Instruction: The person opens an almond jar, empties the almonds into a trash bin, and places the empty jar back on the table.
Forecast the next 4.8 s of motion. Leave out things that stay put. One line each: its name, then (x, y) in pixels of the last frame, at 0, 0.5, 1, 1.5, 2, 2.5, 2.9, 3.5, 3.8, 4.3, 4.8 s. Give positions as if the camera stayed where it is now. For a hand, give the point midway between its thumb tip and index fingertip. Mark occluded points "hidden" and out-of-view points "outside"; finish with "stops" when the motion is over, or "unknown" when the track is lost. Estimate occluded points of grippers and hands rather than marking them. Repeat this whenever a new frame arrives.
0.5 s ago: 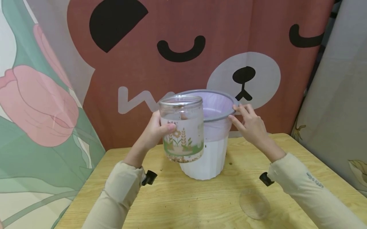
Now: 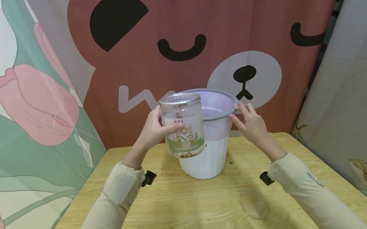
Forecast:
clear plastic almond jar: (183, 125) (185, 127) (187, 130) (189, 136) (191, 149) (194, 158) (196, 164) (201, 174) (203, 179) (203, 182) (203, 186)
left hand: (183, 114) (185, 117) (187, 122) (190, 132) (193, 149) (197, 159) (199, 166) (205, 174) (207, 179) (207, 182) (207, 185)

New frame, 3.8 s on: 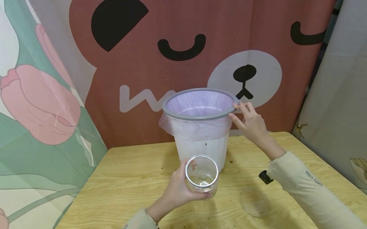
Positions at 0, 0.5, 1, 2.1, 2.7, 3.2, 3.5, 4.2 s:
clear plastic almond jar: (202, 177) (203, 181) (203, 184) (204, 187) stops
left hand: (206, 177) (206, 181) (206, 184) (206, 187) stops

